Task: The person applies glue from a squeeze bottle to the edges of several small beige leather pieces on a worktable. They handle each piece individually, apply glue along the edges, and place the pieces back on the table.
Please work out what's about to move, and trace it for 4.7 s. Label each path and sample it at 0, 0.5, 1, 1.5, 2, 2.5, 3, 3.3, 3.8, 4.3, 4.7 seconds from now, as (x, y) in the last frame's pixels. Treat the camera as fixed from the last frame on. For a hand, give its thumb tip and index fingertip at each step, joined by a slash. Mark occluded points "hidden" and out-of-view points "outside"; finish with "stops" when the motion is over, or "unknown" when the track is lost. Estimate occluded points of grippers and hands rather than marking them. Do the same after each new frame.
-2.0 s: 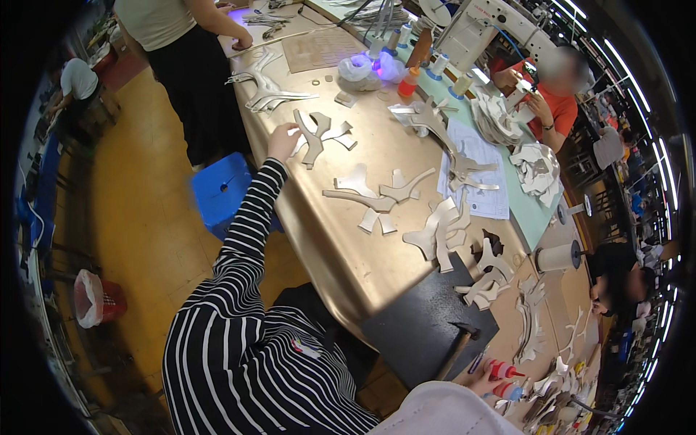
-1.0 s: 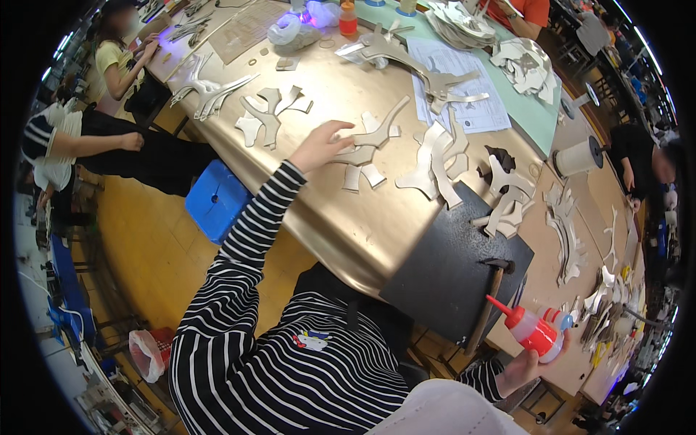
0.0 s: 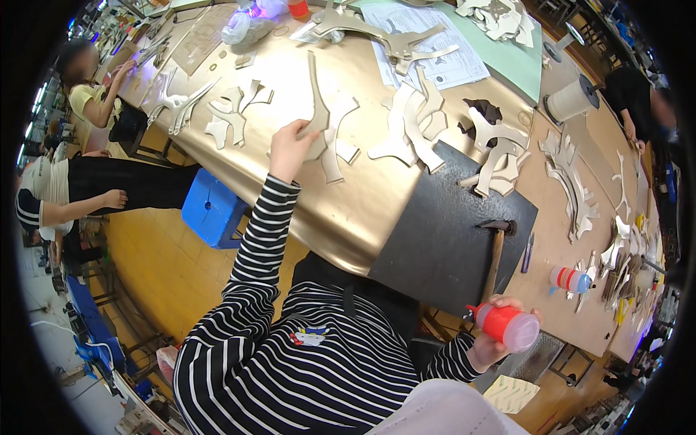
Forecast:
red squeeze glue bottle: (505, 324) (509, 323) (511, 341) (505, 339) (496, 336) (492, 336) (491, 336) (484, 335) (481, 336) stops
long curved beige leather piece: (320, 113) (408, 210) (430, 221) (433, 237) (442, 242) (443, 241) (439, 239) (437, 237) (435, 235) stops
curved beige leather piece with a wide end: (314, 148) (386, 246) (387, 241) (390, 233) stops
left hand: (316, 133)/(309, 127) (386, 227)/(388, 217) (406, 241)/(416, 224) (414, 265)/(431, 251) (417, 277)/(436, 259) (417, 277)/(441, 257) (414, 271)/(436, 251) (414, 270)/(435, 250) (412, 269)/(433, 247) stops
right hand: (498, 350)/(536, 304) (505, 351)/(546, 304) (504, 390)/(535, 324) (499, 385)/(528, 322) (477, 385)/(520, 317) (472, 388)/(511, 316) (471, 390)/(509, 316) (460, 384)/(498, 315) (454, 380)/(495, 317) (458, 384)/(493, 319) (452, 382)/(494, 318)

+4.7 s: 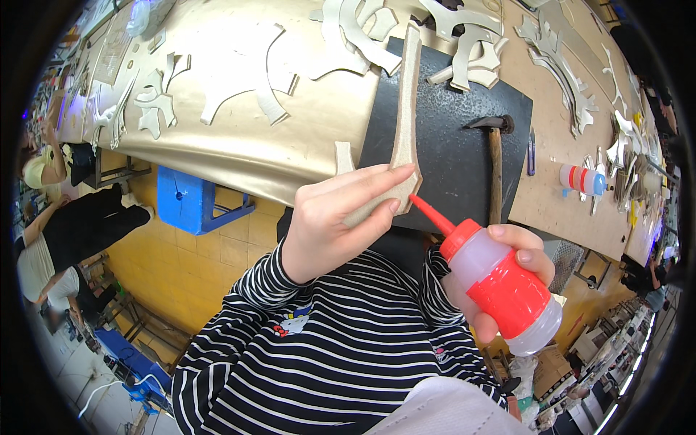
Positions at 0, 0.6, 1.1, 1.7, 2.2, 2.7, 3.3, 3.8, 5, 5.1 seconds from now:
red squeeze glue bottle: (499, 285) (505, 287) (498, 286) (504, 292) (490, 290) (493, 295) (497, 297) (504, 288) (540, 268) (540, 268)
long curved beige leather piece: (403, 150) (403, 150) (400, 148) (370, 146) (369, 147) (375, 151) (382, 156) (389, 159) (415, 155) (415, 156)
left hand: (390, 202)/(406, 166) (389, 202)/(406, 164) (385, 198)/(401, 163) (389, 188)/(386, 161) (390, 193)/(389, 165) (395, 201)/(393, 169) (395, 210)/(396, 180) (395, 211)/(397, 181) (417, 174)/(400, 169) (420, 177)/(401, 172)
right hand: (473, 351)/(516, 255) (484, 356)/(519, 256) (475, 352)/(514, 258) (493, 364)/(529, 264) (452, 357)/(520, 265) (437, 345)/(527, 271) (455, 362)/(526, 269) (472, 364)/(530, 255) (574, 299)/(555, 237) (573, 299)/(555, 237)

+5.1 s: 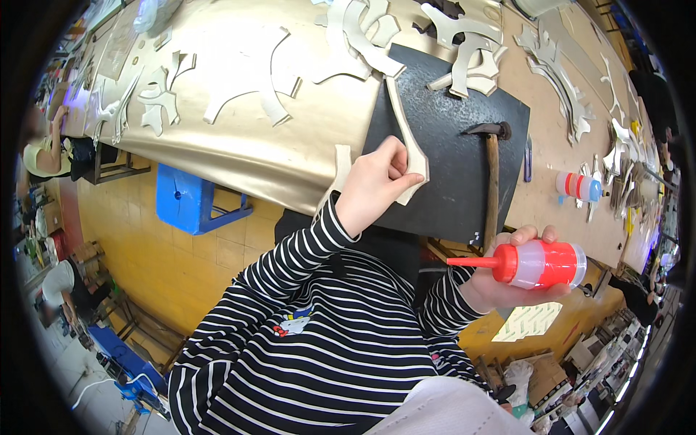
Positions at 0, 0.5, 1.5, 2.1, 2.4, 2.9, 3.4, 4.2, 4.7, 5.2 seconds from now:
red squeeze glue bottle: (535, 265) (532, 257) (493, 296) (492, 297) (496, 295) (494, 293) (489, 290) (486, 289) (480, 291) (486, 292)
curved beige leather piece with a wide end: (341, 169) (346, 170) (390, 183) (397, 194) (396, 194) (391, 186) (389, 183) (383, 172) (382, 172) (386, 178)
left hand: (418, 176)/(399, 171) (346, 177)/(334, 155) (391, 203)/(399, 186) (395, 217)/(397, 206) (395, 221)/(387, 214) (391, 210)/(383, 206) (388, 205)/(386, 199) (382, 191)/(389, 181) (384, 195)/(391, 180) (385, 201)/(392, 185)
right hand: (568, 296)/(550, 235) (566, 296)/(546, 230) (466, 359)/(508, 261) (434, 343)/(525, 275) (437, 344)/(530, 271) (459, 350)/(514, 258) (466, 339)/(511, 263) (451, 350)/(506, 261) (421, 340)/(503, 260) (425, 348)/(513, 270)

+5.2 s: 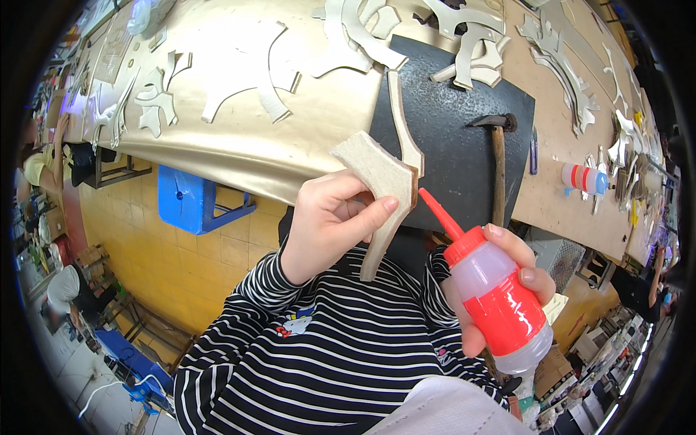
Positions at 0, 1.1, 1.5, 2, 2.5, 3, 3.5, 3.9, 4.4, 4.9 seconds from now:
red squeeze glue bottle: (497, 298) (508, 301) (536, 241) (468, 222) (510, 230) (519, 232) (510, 229) (532, 246) (540, 291) (526, 292)
curved beige leather piece with a wide end: (393, 183) (402, 194) (391, 177) (385, 152) (407, 129) (411, 118) stops
Y-shaped beige leather piece: (251, 64) (251, 64) (251, 64) (251, 64) (251, 64) (251, 64) (242, 66) (213, 68) (264, 134) (265, 137)
left hand: (391, 205)/(398, 188) (398, 213)/(406, 200) (393, 198)/(399, 181) (388, 164)/(381, 165) (399, 145)/(391, 134) (402, 124)/(383, 123) (278, 93)/(254, 86) (288, 92)/(281, 80) (408, 203)/(408, 178) (401, 209)/(402, 185)
right hand: (435, 355)/(524, 276) (447, 353)/(542, 279) (574, 279)/(563, 195) (525, 211)/(448, 159) (551, 230)/(505, 173) (551, 236)/(518, 190) (548, 234)/(514, 203) (571, 269)/(542, 214) (534, 357)/(574, 257) (508, 368)/(546, 255)

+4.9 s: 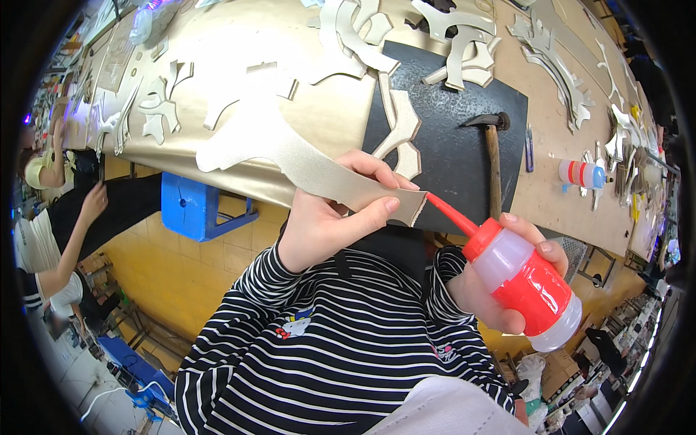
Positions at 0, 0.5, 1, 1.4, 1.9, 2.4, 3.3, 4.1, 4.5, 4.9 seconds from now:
red squeeze glue bottle: (521, 282) (521, 285) (518, 280) (516, 280) (511, 284) (508, 286) (506, 284) (519, 264) (519, 252) (522, 249)
Y-shaped beige leather piece: (260, 133) (260, 133) (260, 132) (254, 134) (252, 134) (252, 132) (253, 132) (279, 122) stops
left hand: (394, 205)/(393, 182) (392, 204)/(392, 184) (392, 205)/(391, 182) (389, 204)/(385, 185) (386, 202)/(382, 184) (386, 201)/(380, 181) (384, 200)/(378, 180) (379, 186)/(376, 165) (381, 198)/(378, 174) (382, 203)/(379, 179)
right hand: (506, 360)/(539, 244) (509, 364)/(543, 247) (502, 353)/(533, 242) (495, 349)/(528, 240) (489, 348)/(521, 242) (485, 350)/(516, 247) (483, 350)/(511, 247) (545, 328)/(529, 226) (541, 310)/(539, 211) (543, 294)/(536, 204)

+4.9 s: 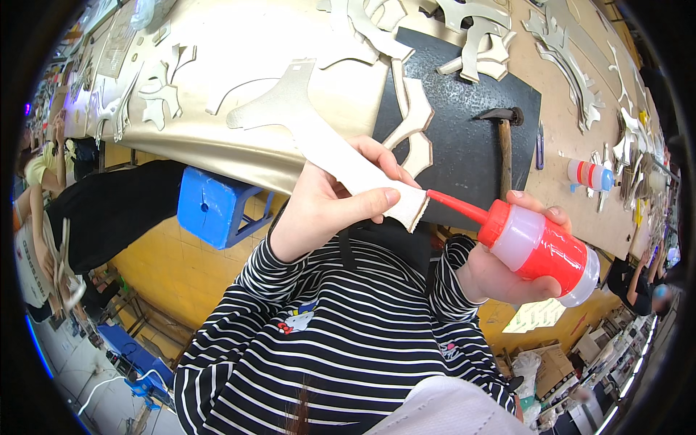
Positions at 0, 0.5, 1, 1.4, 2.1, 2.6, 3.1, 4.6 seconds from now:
red squeeze glue bottle: (536, 250) (538, 250) (530, 261) (531, 259) (527, 261) (525, 264) (542, 251) (494, 198)
Y-shaped beige leather piece: (289, 105) (286, 104) (284, 105) (285, 106) (285, 105) (284, 105) (285, 107) (282, 129)
left hand: (396, 196)/(394, 170) (394, 197)/(391, 173) (393, 197)/(392, 175) (396, 196)/(391, 175) (398, 191)/(397, 172) (392, 187)/(388, 164) (393, 191)/(393, 170) (345, 127)/(353, 119)
right hand: (556, 297)/(551, 205) (561, 316)/(555, 212) (544, 332)/(549, 222) (546, 332)/(553, 222) (542, 332)/(543, 222) (541, 330)/(535, 228) (561, 315)/(569, 219) (526, 195)/(495, 178)

